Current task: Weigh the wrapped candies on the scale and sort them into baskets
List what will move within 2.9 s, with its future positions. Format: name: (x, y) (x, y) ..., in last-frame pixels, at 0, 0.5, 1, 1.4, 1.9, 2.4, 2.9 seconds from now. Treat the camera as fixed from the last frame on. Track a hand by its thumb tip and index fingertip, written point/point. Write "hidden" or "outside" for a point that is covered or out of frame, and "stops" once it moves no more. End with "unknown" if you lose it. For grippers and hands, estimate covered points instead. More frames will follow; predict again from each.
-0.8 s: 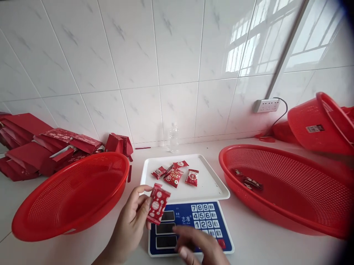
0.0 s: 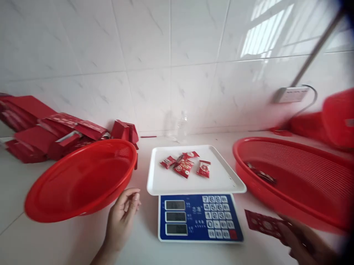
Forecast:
left hand: (138, 195)/(139, 195) (153, 204)/(152, 195) (144, 202)/(155, 194) (149, 204)/(156, 195) (150, 208)/(157, 201) (165, 200)/(165, 203) (174, 158)/(181, 155)

